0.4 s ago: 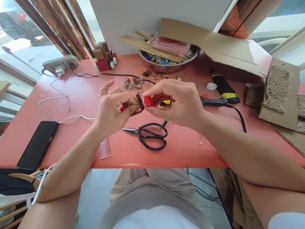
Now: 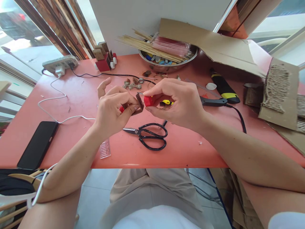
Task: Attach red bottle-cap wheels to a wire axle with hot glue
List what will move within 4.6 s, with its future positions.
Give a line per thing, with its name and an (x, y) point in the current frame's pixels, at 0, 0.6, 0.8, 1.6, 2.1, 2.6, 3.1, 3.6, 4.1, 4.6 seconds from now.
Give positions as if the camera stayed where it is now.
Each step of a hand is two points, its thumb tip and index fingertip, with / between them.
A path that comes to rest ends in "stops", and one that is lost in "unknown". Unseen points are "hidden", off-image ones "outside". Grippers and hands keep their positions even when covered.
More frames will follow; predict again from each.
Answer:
black hot glue gun: (207, 101) (207, 101) (207, 101) (207, 101) (207, 101) (207, 101) (207, 101) (207, 101) (207, 101) (198, 93)
cardboard axle assembly with red wheel: (136, 104) (135, 104) (134, 102) (136, 105) (134, 103) (135, 104) (134, 103) (135, 105) (126, 98) (125, 97)
red bottle cap: (148, 101) (146, 99) (145, 96) (146, 97) (145, 96) (146, 98) (145, 97) (147, 102) (137, 92) (135, 90)
left hand: (133, 102)/(135, 110) (133, 102)/(133, 109) (132, 101)/(131, 107) (133, 101)/(135, 110) (132, 100)/(132, 107) (133, 102)/(132, 108) (132, 101)/(133, 108) (132, 103)/(133, 110) (126, 97)/(125, 102) (123, 96)/(121, 101)
right hand: (147, 104)/(141, 104) (142, 108)/(139, 96) (141, 109)/(140, 96) (145, 100)/(143, 98) (144, 99)/(144, 98) (159, 92)/(156, 94) (152, 103)/(146, 92) (146, 104)/(135, 102) (194, 89)/(184, 88) (208, 98)/(200, 98)

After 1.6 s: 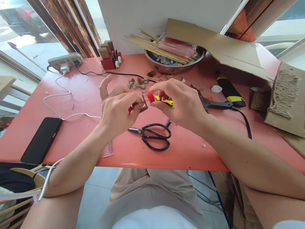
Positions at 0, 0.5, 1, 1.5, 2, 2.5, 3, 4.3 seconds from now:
black hot glue gun: (209, 104) (209, 104) (209, 104) (209, 104) (209, 104) (209, 104) (205, 95) (178, 77)
cardboard axle assembly with red wheel: (141, 104) (139, 103) (140, 103) (139, 103) (139, 105) (131, 97) (129, 96) (128, 86)
red bottle cap: (151, 97) (150, 96) (151, 98) (150, 97) (152, 102) (142, 92) (140, 90) (138, 81)
left hand: (138, 101)/(139, 109) (136, 100)/(136, 107) (138, 102)/(137, 107) (137, 101)/(137, 108) (137, 102)/(137, 109) (130, 97)/(129, 102) (128, 95)/(125, 100) (129, 88)/(127, 96)
right hand: (150, 100)/(148, 98) (149, 99)/(149, 98) (165, 92)/(161, 94) (157, 103)/(152, 92) (151, 104)/(140, 102) (199, 91)/(190, 89) (213, 100)/(205, 100) (171, 98)/(176, 89)

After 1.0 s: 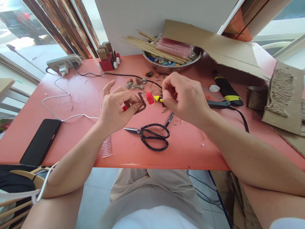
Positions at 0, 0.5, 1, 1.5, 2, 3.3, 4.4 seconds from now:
black hot glue gun: (212, 104) (212, 104) (212, 104) (212, 104) (202, 95) (174, 77) (159, 91)
cardboard axle assembly with red wheel: (138, 104) (137, 103) (138, 105) (129, 98) (128, 96) (126, 87) (134, 97)
red bottle cap: (150, 98) (148, 98) (150, 102) (140, 92) (138, 90) (136, 82) (144, 96)
left hand: (136, 102)/(135, 108) (135, 101)/(136, 108) (135, 103)/(136, 110) (129, 97)/(128, 102) (126, 96)/(124, 101) (127, 89)/(125, 97) (129, 99)/(129, 103)
right hand: (163, 92)/(159, 94) (155, 103)/(150, 93) (149, 105)/(138, 103) (197, 91)/(187, 89) (211, 100)/(203, 99) (168, 98)/(174, 89) (160, 108)/(158, 98)

